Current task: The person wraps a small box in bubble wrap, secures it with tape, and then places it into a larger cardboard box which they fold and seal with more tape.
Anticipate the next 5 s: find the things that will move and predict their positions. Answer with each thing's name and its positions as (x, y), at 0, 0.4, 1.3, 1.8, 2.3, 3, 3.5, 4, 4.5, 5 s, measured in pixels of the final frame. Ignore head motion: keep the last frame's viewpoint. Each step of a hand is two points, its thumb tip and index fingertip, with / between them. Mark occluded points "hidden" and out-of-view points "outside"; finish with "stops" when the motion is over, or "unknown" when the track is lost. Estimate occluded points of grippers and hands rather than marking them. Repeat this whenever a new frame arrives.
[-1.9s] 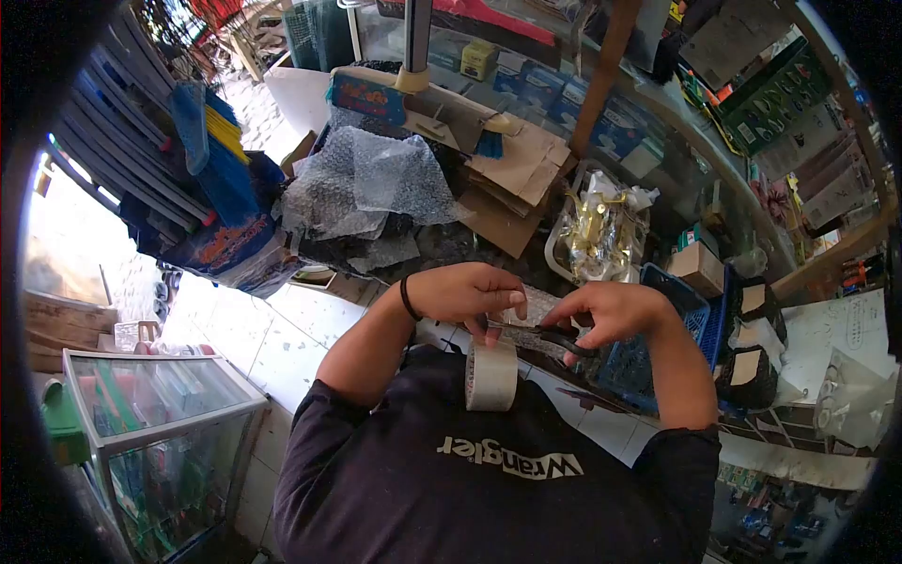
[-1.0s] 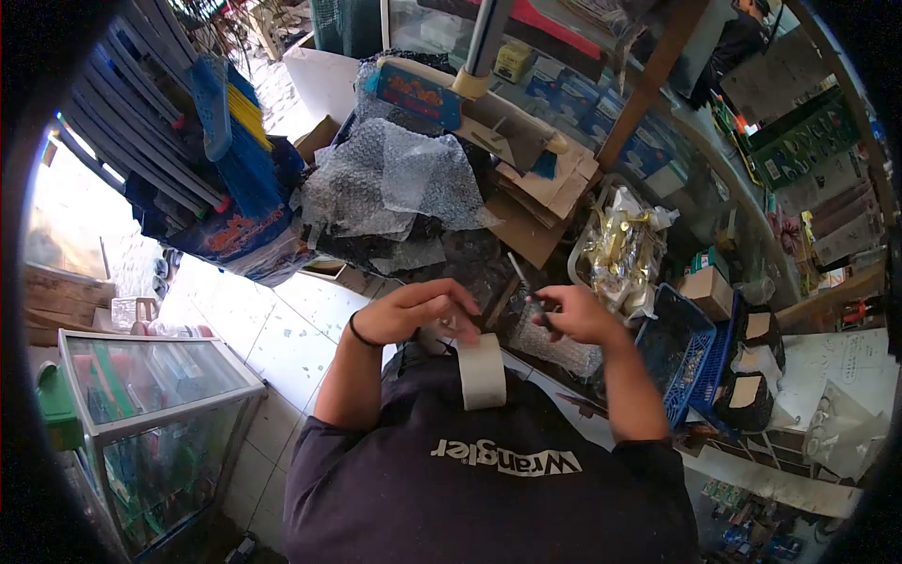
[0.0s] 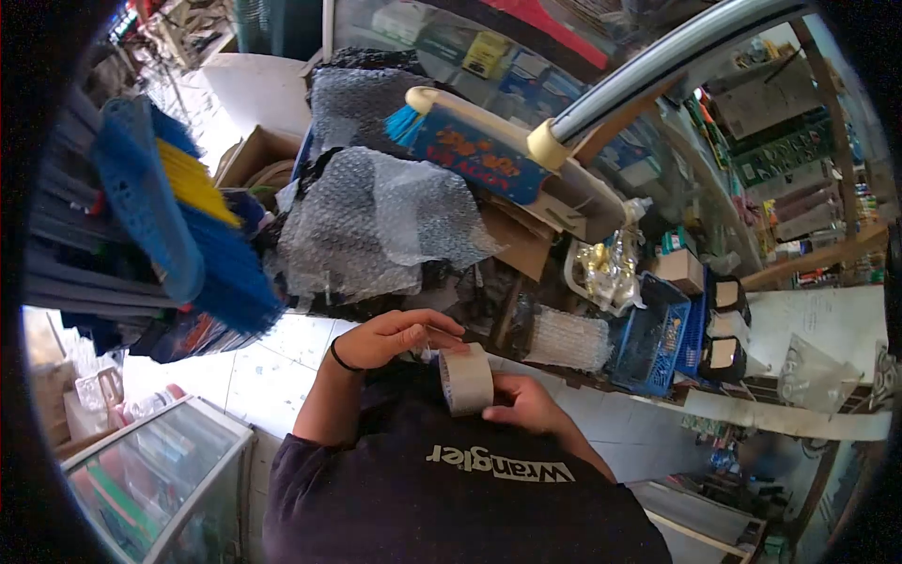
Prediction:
roll of clear packing tape: (465, 378) (483, 321) (487, 297) stops
left hand: (423, 327)/(459, 330) (440, 293)/(445, 286) (538, 366)/(537, 317) (575, 351)/(584, 329) (580, 339)/(582, 330) (578, 329)/(579, 321) (579, 326)/(578, 318) (580, 326)/(576, 318) stops
right hand: (483, 399)/(473, 390) (478, 343)/(485, 335) (618, 338)/(609, 335) (645, 346)/(639, 345) (644, 344)/(640, 342) (598, 341)/(592, 334) (605, 334)/(615, 319) (607, 339)/(625, 321) (599, 323)/(597, 318) (587, 326)/(587, 322)

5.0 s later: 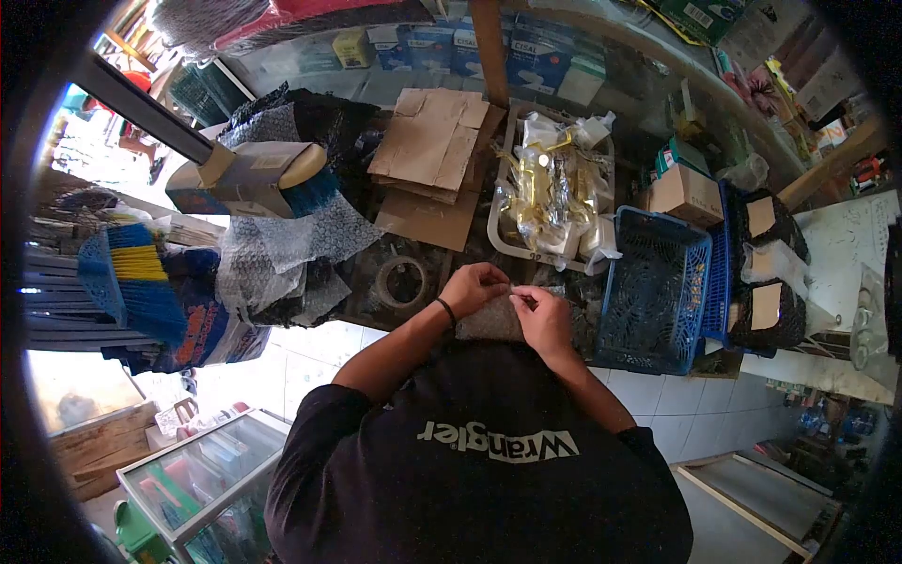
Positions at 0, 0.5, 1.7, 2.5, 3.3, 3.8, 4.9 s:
bubble-wrapped small box: (499, 317) (499, 315) (496, 313) (518, 318) (522, 322) (524, 323) (524, 312)
left hand: (507, 289)/(503, 283) (507, 287)/(504, 281) (503, 288)/(504, 281) (509, 302)/(518, 291) (513, 303)/(517, 291) (516, 304)/(521, 290) (497, 310)/(497, 279)
right hand: (515, 296)/(518, 290) (512, 298)/(515, 289) (515, 297)/(530, 282) (536, 294)/(538, 283) (531, 301)/(536, 291) (530, 306)/(537, 290) (536, 302)/(546, 279)

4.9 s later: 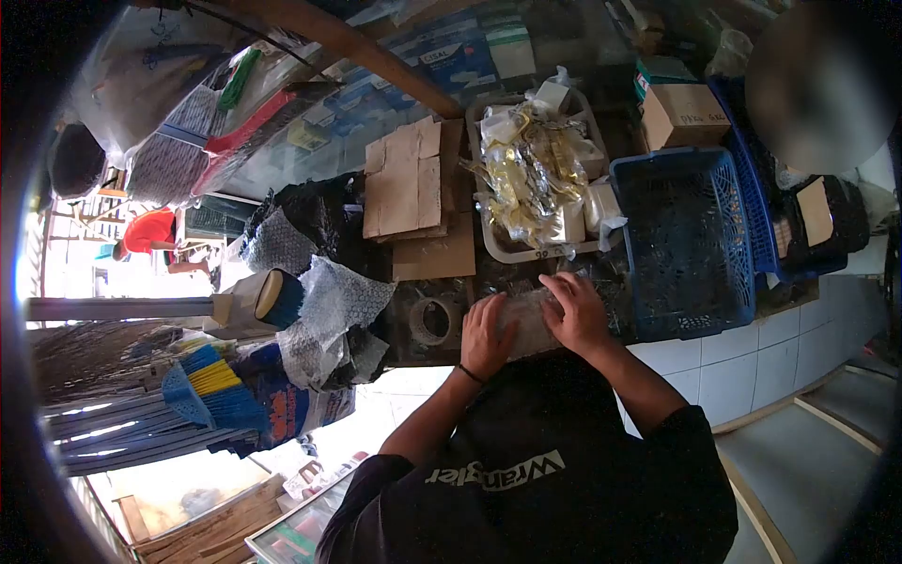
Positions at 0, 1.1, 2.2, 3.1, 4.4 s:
bubble-wrapped small box: (530, 323) (516, 351) (494, 387) (687, 242) (708, 221)
left hand: (515, 323)/(503, 295) (477, 392)/(464, 366) (462, 417)/(444, 376) (695, 263)/(664, 219) (643, 268)/(637, 256)
right hand: (547, 305)/(548, 279) (565, 372)/(593, 340) (519, 428)/(520, 392) (727, 289)/(727, 275) (727, 274)/(723, 266)

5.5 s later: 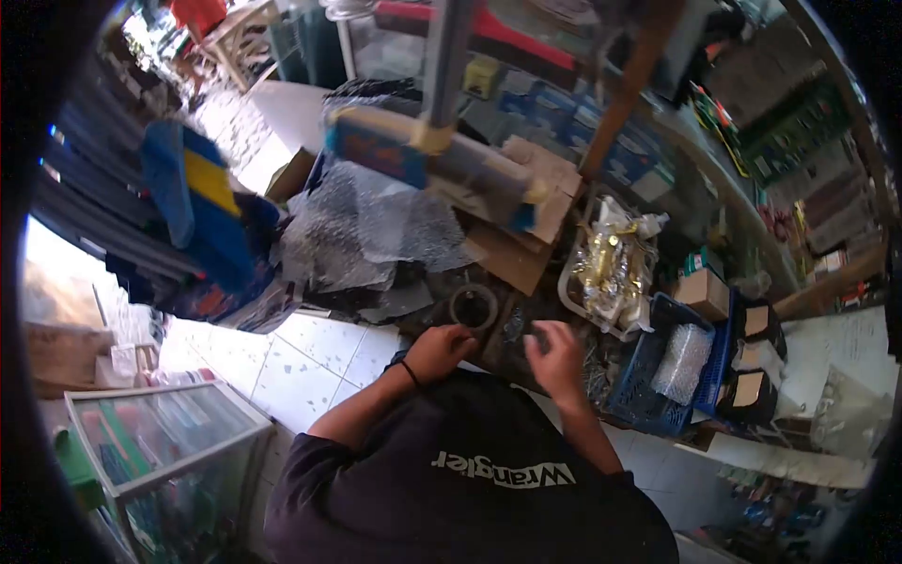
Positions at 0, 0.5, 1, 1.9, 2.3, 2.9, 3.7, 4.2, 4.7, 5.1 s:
roll of clear packing tape: (474, 307) (469, 310) (503, 341) (513, 340) (511, 339) (506, 340) (506, 337) (499, 324) (473, 293) (477, 301)
left hand: (473, 344)/(468, 342) (434, 331)/(433, 323) (495, 324)/(490, 314) (517, 318)/(517, 311) (513, 316)/(514, 307) (504, 318)/(504, 310) (505, 330)/(512, 309) (466, 322)/(466, 310) (448, 309)/(443, 305) (471, 304)/(464, 299)
right hand: (531, 339)/(539, 325) (473, 323)/(483, 316) (515, 357)/(519, 350) (515, 343)/(508, 341) (513, 341)/(507, 338) (507, 335)/(498, 337) (505, 335)/(497, 335) (496, 322)/(491, 318) (453, 313)/(466, 309) (516, 258)/(511, 268)

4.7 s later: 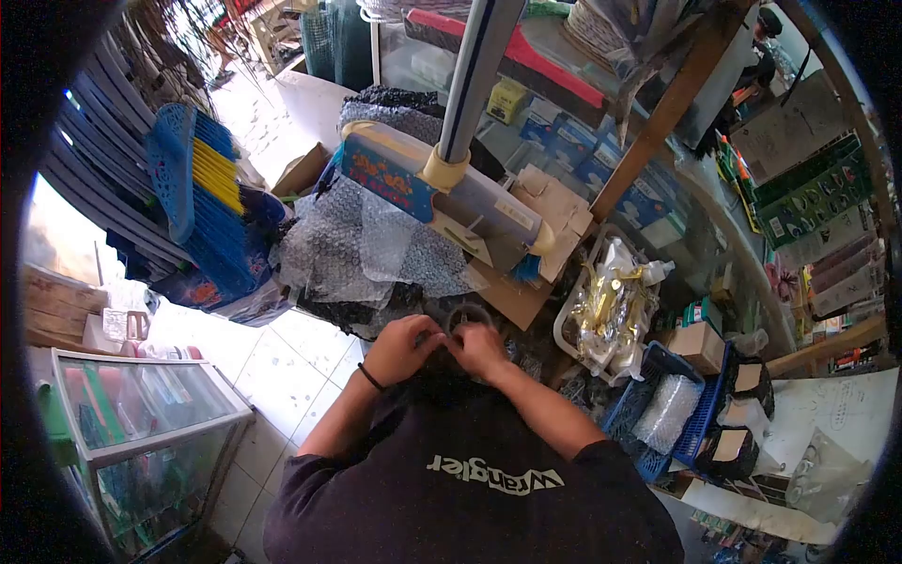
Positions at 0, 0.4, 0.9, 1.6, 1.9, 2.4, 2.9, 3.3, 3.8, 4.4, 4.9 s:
folding brown cardboard box: (554, 214) (554, 214) (554, 214) (597, 287) (614, 328) (591, 384) (571, 410) (574, 410) (555, 403) stops
left hand: (440, 339)/(435, 333) (464, 337)/(457, 331) (477, 341)/(471, 334) (481, 345)/(477, 335) (498, 333)/(498, 325) (543, 348)/(543, 321) (525, 390)/(523, 365) (538, 397)/(536, 365) (529, 397)/(533, 363) (516, 383)/(527, 362) (529, 366)/(517, 353)
right hand: (446, 339)/(458, 337) (515, 293)/(510, 302) (553, 270)/(541, 281) (593, 353)/(582, 363) (609, 399)/(606, 409) (615, 418)/(616, 415) (593, 423)/(599, 415) (591, 416)/(601, 407) (568, 407)/(584, 401) (575, 413)/(576, 412) (584, 403)/(591, 400)

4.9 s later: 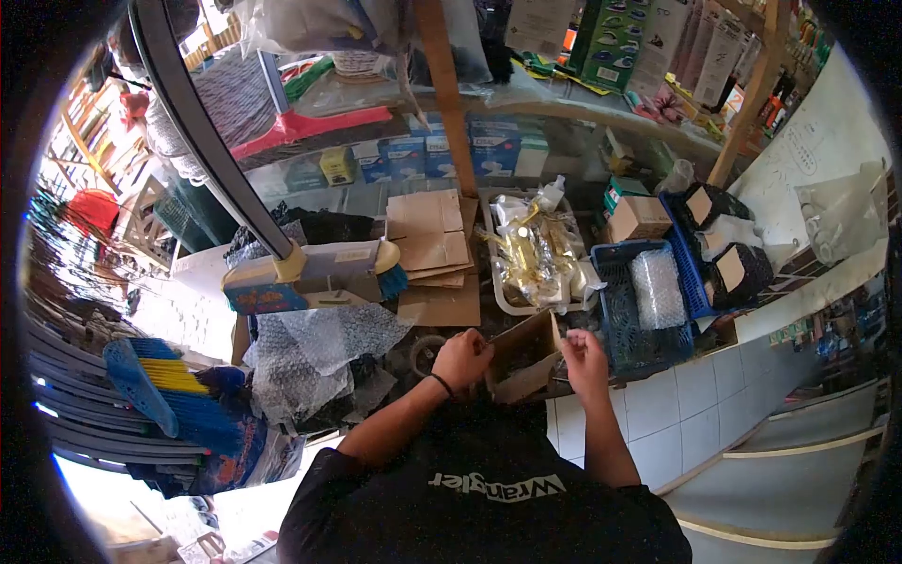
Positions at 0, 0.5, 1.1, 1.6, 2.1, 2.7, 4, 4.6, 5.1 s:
folding brown cardboard box: (524, 358) (515, 350) (521, 352) (530, 328) (521, 335) (508, 345) (501, 343) (499, 352) (505, 367)
left hand: (492, 350)/(477, 347) (495, 339)/(479, 342) (482, 326)/(493, 334) (479, 339)/(478, 317) (502, 307)/(498, 310) (480, 306)/(481, 320) (469, 300)/(484, 313) (472, 305)/(481, 322) (480, 324)/(486, 339)
right hand: (562, 342)/(569, 335) (526, 356)/(533, 346) (519, 356)/(528, 355) (563, 309)/(571, 310) (539, 291)/(537, 277) (522, 317)/(515, 288) (517, 329)/(519, 299) (515, 342)/(513, 335) (525, 371)/(530, 368)

